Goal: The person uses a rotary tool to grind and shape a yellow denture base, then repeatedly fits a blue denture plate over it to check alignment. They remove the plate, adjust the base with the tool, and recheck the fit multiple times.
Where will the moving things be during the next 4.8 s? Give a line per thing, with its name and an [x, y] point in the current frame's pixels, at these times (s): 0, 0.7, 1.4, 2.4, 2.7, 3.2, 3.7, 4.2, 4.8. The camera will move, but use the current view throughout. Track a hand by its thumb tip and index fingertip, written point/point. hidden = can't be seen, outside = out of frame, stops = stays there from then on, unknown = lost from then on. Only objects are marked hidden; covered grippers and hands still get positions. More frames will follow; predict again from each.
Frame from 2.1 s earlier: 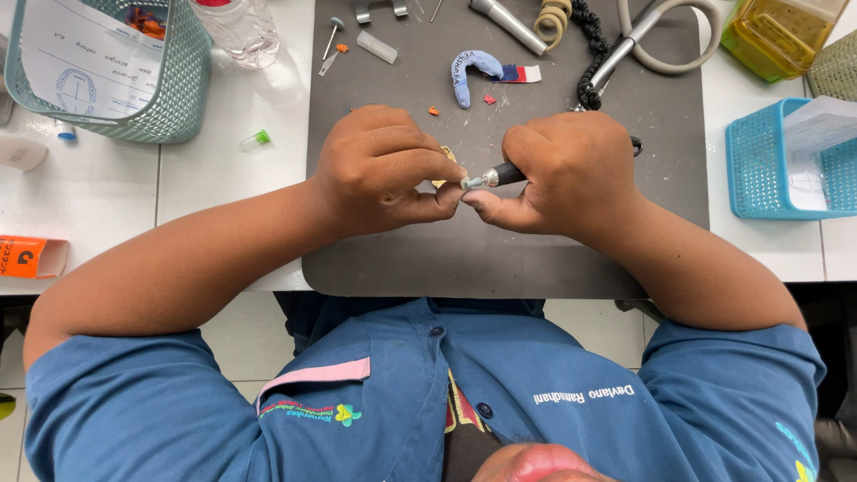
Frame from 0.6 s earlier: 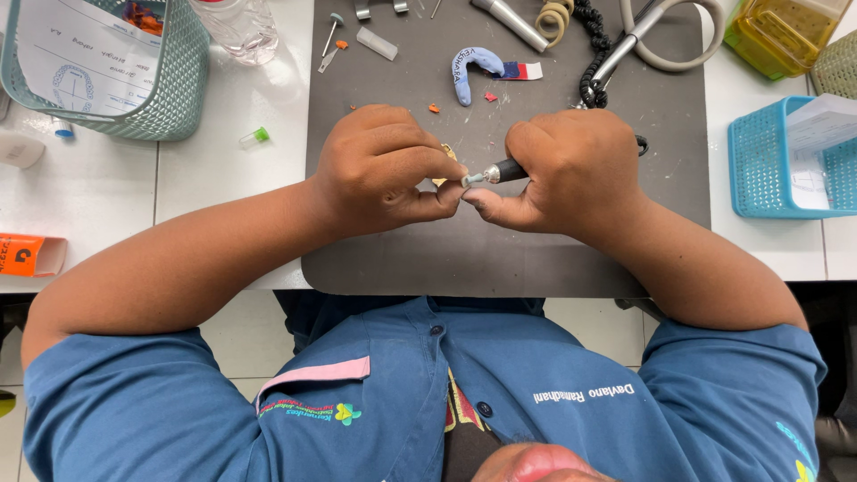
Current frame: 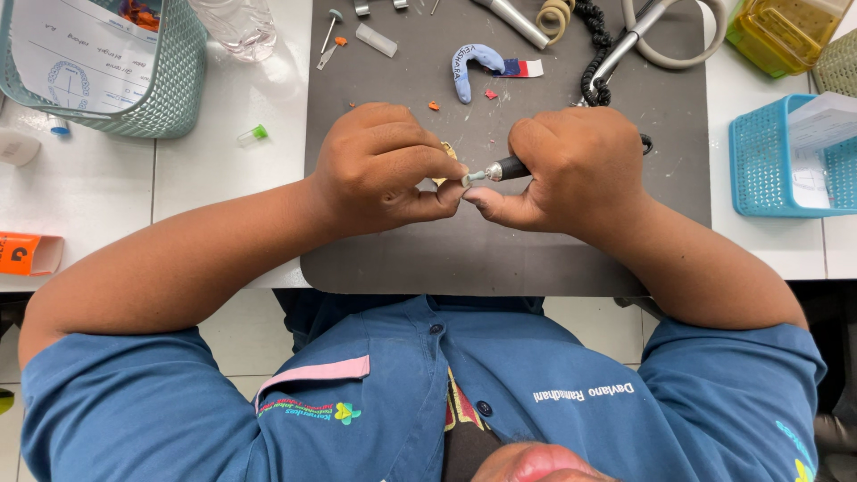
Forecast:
black rotary handpiece with green bur: [516, 166] [516, 166] [520, 165] [528, 162] [535, 208] [525, 223] [539, 219] [533, 181] [525, 174]
left hand: [456, 179]/[451, 171] [455, 174]/[451, 169] [453, 175]/[447, 170] [462, 180]/[456, 168] [462, 206]/[461, 193] [466, 203]/[467, 189] [471, 194]/[471, 189] [467, 192]/[459, 183] [463, 194]/[454, 180]
right hand: [471, 195]/[535, 165] [470, 194]/[535, 166] [470, 192]/[536, 168] [475, 191]/[538, 167] [483, 200]/[497, 164] [487, 193]/[484, 182] [485, 196]/[491, 176] [468, 215]/[532, 176] [464, 208]/[524, 173]

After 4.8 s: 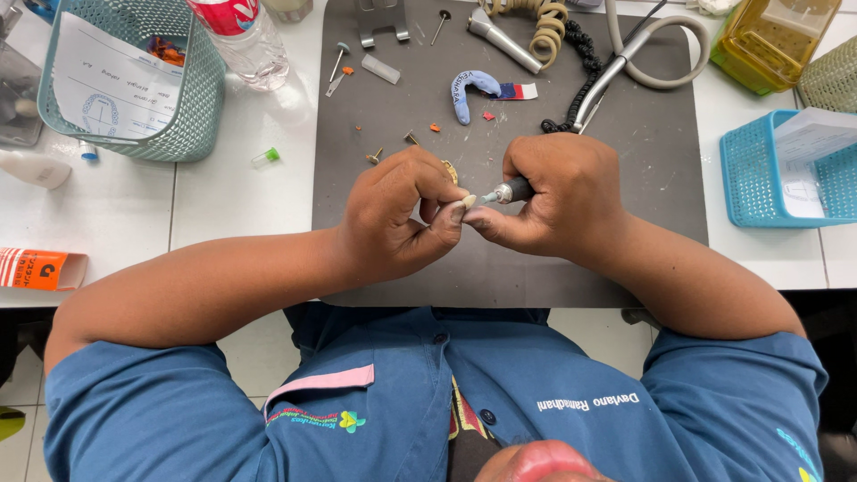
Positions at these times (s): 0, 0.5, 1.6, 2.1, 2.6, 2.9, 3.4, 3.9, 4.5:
black rotary handpiece with green bur: [520, 187] [519, 189] [519, 192] [519, 192] [538, 184] [532, 184] [527, 187] stops
left hand: [461, 208]/[451, 195] [463, 210]/[451, 198] [467, 214]/[455, 199] [465, 214]/[454, 200] [461, 201]/[457, 203] [465, 208]/[459, 209] stops
right hand: [463, 221]/[519, 187] [464, 224]/[523, 193] [464, 224]/[521, 191] [464, 226]/[522, 193] [477, 211]/[552, 183] [473, 204]/[549, 182] stops

